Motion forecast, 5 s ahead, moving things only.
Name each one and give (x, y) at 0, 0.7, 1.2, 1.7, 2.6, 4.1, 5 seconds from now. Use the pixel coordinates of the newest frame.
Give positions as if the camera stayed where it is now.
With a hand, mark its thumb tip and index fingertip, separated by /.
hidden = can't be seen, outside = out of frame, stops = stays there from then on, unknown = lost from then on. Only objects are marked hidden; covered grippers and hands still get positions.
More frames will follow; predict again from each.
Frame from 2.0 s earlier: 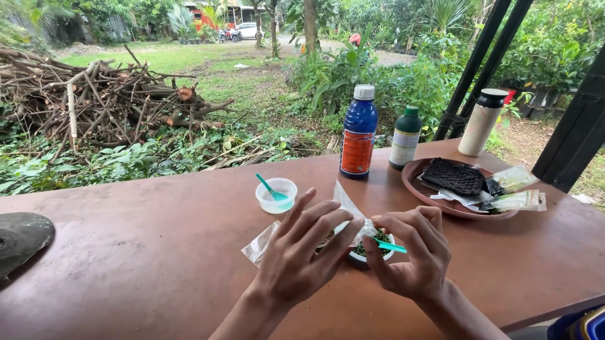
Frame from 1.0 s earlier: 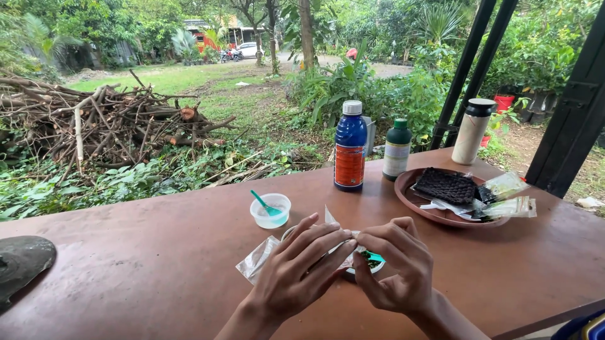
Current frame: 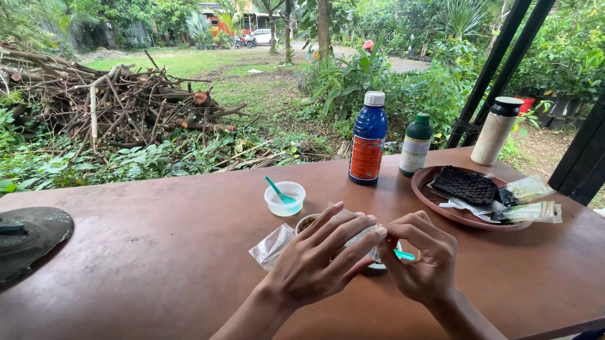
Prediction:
small clear plastic bag: (362, 238) (366, 246) (339, 215) (330, 210) (324, 210) (344, 222) (350, 234)
green plastic spoon: (399, 254) (399, 254) (399, 254) (399, 254) (389, 241) (395, 220) (394, 222)
left hand: (373, 252)/(379, 232) (371, 256)/(376, 224) (352, 231)/(334, 194) (340, 221)/(315, 185) (337, 220)/(315, 182) (355, 235)/(331, 186) (362, 247)/(342, 198)
right hand: (378, 234)/(377, 241) (381, 233)/(377, 232) (274, 313)/(265, 296) unknown

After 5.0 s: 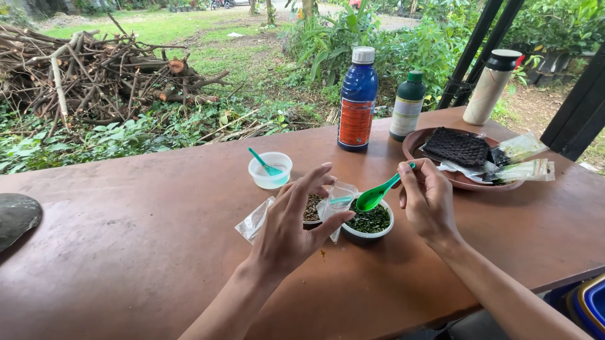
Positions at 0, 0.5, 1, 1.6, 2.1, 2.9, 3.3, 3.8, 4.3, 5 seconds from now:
small clear plastic bag: (337, 205) (328, 206) (337, 206) (341, 209) (346, 212) (346, 214) (347, 215) (346, 214) (345, 215) (357, 218)
green plastic spoon: (383, 189) (388, 186) (383, 189) (381, 190) (378, 191) (381, 190) (381, 190) (381, 189) (389, 183) (392, 178)
left hand: (349, 217)/(327, 166) (342, 211)/(326, 164) (352, 216)/(335, 170) (357, 222)/(337, 174) (356, 220)/(338, 173) (358, 222)/(343, 177) (359, 224)/(344, 184) (359, 223)/(341, 181) (358, 222)/(335, 174) (369, 229)/(338, 171)
right hand: (402, 165)/(400, 179) (406, 162)/(404, 174) (402, 163)/(401, 177) (398, 165)/(396, 179) (395, 165)/(394, 180) (397, 165)/(396, 181) (396, 166)/(395, 181) (396, 167)/(395, 181) (410, 159)/(408, 174) (417, 147)/(415, 167)

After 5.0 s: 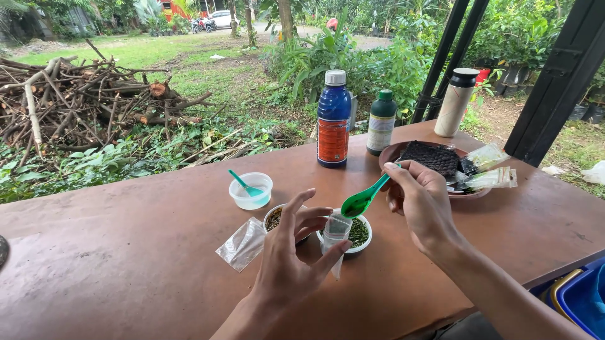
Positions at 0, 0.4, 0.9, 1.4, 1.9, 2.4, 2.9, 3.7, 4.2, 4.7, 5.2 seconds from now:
small clear plastic bag: (336, 236) (336, 239) (333, 244) (332, 240) (328, 238) (328, 233) stops
green plastic spoon: (369, 194) (361, 199) (356, 205) (349, 213) (353, 204) (367, 183) (363, 201) (361, 212) (360, 212) (362, 210) (368, 206)
left hand: (348, 246)/(315, 191) (349, 249)/(315, 190) (348, 247)/(313, 189) (346, 247)/(311, 189) (342, 243)/(307, 187) (339, 239)/(303, 186) (334, 233)/(296, 182) stops
right hand: (389, 164)/(389, 183) (379, 169)/(380, 189) (375, 174)/(374, 189) (365, 200)/(362, 202) (378, 193)/(372, 191) (394, 165)/(388, 172) (383, 181)/(381, 192) (377, 190)/(374, 203) (375, 190)/(374, 203) (378, 190)/(376, 201) (388, 186)/(383, 195)

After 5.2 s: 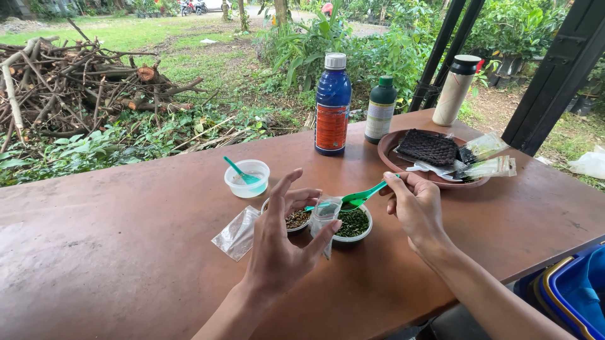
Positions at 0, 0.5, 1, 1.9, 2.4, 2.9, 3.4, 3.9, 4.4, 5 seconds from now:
green plastic spoon: (367, 194) (368, 194) (369, 194) (369, 172) (355, 186) (352, 189) (345, 194) (348, 188) (360, 174) (363, 193)
right hand: (388, 173)/(382, 182) (390, 172)/(386, 183) (392, 172)/(387, 180) (395, 146)/(390, 163) (378, 157)/(375, 174) (375, 160)/(372, 174) (367, 180)/(361, 183) (375, 176)/(368, 174) (391, 154)/(385, 162) (384, 169)/(383, 181)

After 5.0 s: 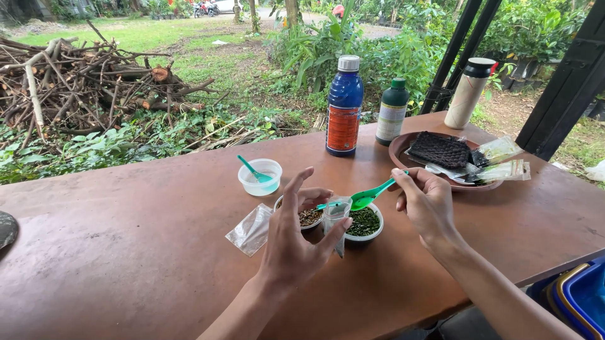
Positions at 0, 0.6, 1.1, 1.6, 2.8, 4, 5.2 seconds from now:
green plastic spoon: (374, 193) (372, 199) (373, 199) (373, 199) (377, 176) (358, 192) (376, 199)
right hand: (396, 170)/(394, 182) (391, 177)/(390, 189) (390, 178)/(389, 191) (390, 178)/(388, 190) (400, 151)/(400, 165) (381, 182)/(378, 179) (395, 177)/(395, 190)

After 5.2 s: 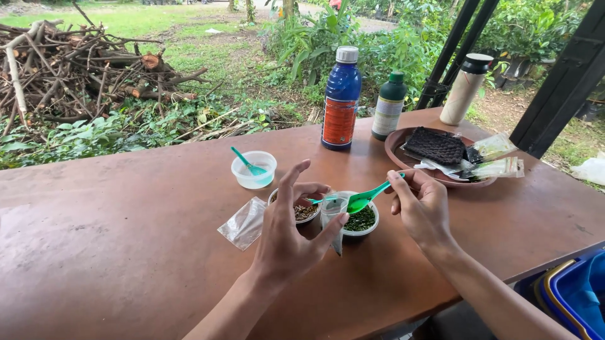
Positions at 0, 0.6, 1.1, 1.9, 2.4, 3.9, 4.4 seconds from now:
green plastic spoon: (372, 194) (372, 195) (372, 194) (368, 196) (369, 196) (366, 184) (360, 188)
right hand: (391, 172)/(391, 185) (392, 173)/(390, 187) (392, 174)/(390, 186) (389, 175)/(386, 188) (389, 176)/(387, 187) (391, 157)/(387, 176) (384, 181)/(379, 182)

